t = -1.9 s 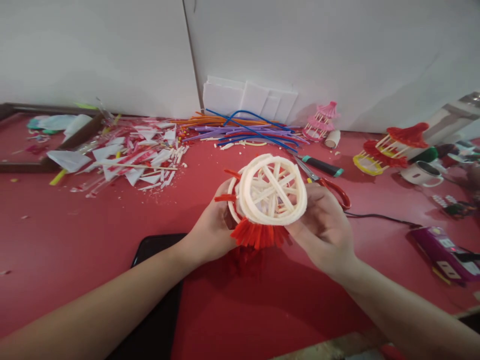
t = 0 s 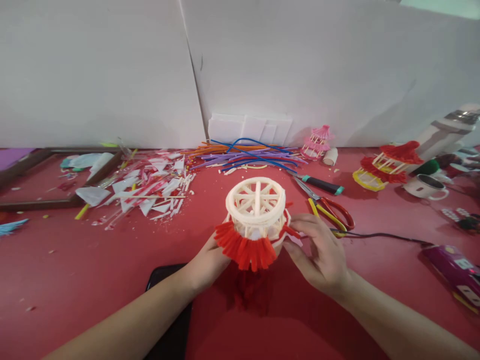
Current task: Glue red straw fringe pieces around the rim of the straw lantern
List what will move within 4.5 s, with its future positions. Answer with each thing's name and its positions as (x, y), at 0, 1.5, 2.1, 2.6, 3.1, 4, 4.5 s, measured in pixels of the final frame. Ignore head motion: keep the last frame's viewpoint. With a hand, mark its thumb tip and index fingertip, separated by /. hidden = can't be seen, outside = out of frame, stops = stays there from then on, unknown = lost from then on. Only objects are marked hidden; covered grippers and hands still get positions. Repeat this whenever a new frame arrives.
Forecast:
cream straw lantern with red fringe: (254, 218) (237, 211) (240, 213) (240, 213) (237, 210) (219, 197) (220, 197)
pink hot glue gun: (295, 238) (318, 250) (318, 249) (318, 249) (313, 241) (303, 227) (303, 227)
left hand: (254, 239)/(264, 221) (251, 232)/(241, 195) (238, 219)/(239, 193) (238, 216)/(234, 190) (250, 234)/(233, 194) (245, 220)/(234, 202) (245, 221)/(235, 204)
right hand: (289, 243)/(289, 227) (311, 248)/(302, 242) (311, 248)/(306, 245) (312, 249)/(310, 246) unknown

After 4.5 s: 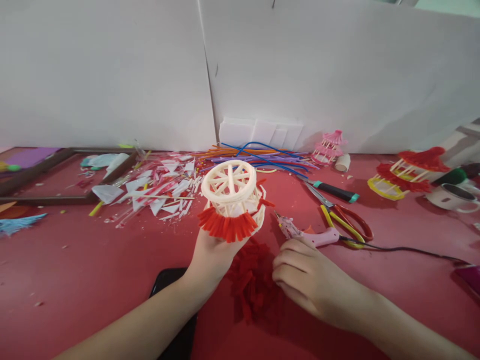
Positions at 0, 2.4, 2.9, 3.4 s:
cream straw lantern with red fringe: (231, 198) (261, 221) (265, 221) hidden
left hand: (255, 224)/(246, 207) (273, 244)/(245, 203) (275, 245)/(252, 204) unknown
right hand: (279, 279)/(277, 286) (299, 249)/(291, 245) (301, 247)/(292, 247) (306, 253)/(292, 247)

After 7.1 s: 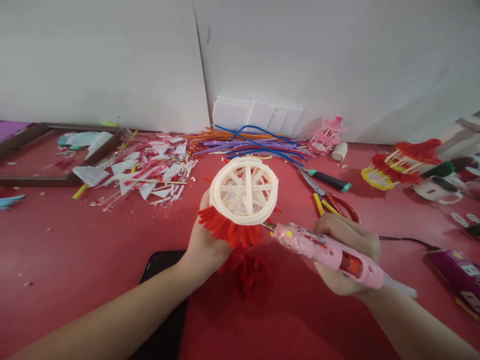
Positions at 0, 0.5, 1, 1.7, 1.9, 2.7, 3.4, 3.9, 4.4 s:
cream straw lantern with red fringe: hidden (235, 193) (241, 198) (242, 198) (241, 198) (224, 183) (232, 189) (243, 196) (253, 202)
pink hot glue gun: (329, 253) (320, 256) (334, 248) (334, 248) (323, 236) (304, 218) (291, 228) stops
short red fringe piece: hidden hidden hidden hidden hidden hidden hidden (297, 233) (298, 213)
right hand: (316, 247)/(321, 249) (316, 247)/(315, 245) (321, 242)/(322, 236) (323, 241)/(327, 242) unknown

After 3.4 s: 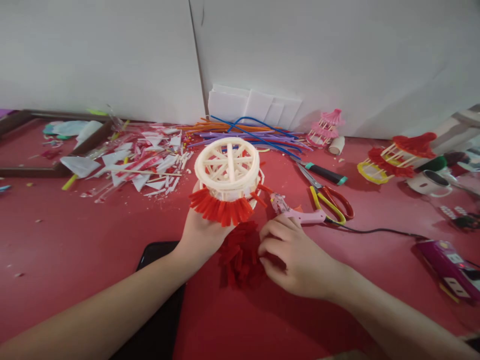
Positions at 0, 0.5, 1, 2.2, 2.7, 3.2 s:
cream straw lantern with red fringe: (227, 181) (239, 187) (249, 194) (251, 196) (252, 197) (230, 181)
short red fringe piece: hidden (292, 224) (294, 204) (288, 208) (288, 210) (264, 191)
left hand: (247, 212)/(238, 198) (266, 221)/(241, 171) (261, 225)/(240, 178) (260, 222)/(245, 179) (265, 224)/(246, 177) (255, 212)/(239, 185)
right hand: (266, 257)/(263, 259) (295, 227)/(291, 227) (300, 219)/(300, 209) (296, 223)/(282, 214) (292, 226)/(279, 218) (279, 244)/(273, 243)

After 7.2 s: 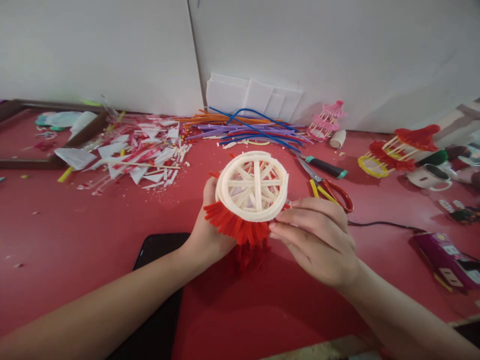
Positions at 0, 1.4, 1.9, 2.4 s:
cream straw lantern with red fringe: (251, 196) (235, 183) stops
left hand: (249, 199)/(233, 183) (254, 214)/(221, 169) (252, 213)/(219, 169) (252, 214)/(217, 173)
right hand: (279, 231)/(274, 231) (310, 223)/(306, 217) (309, 224)/(308, 223) (313, 223)/(312, 223)

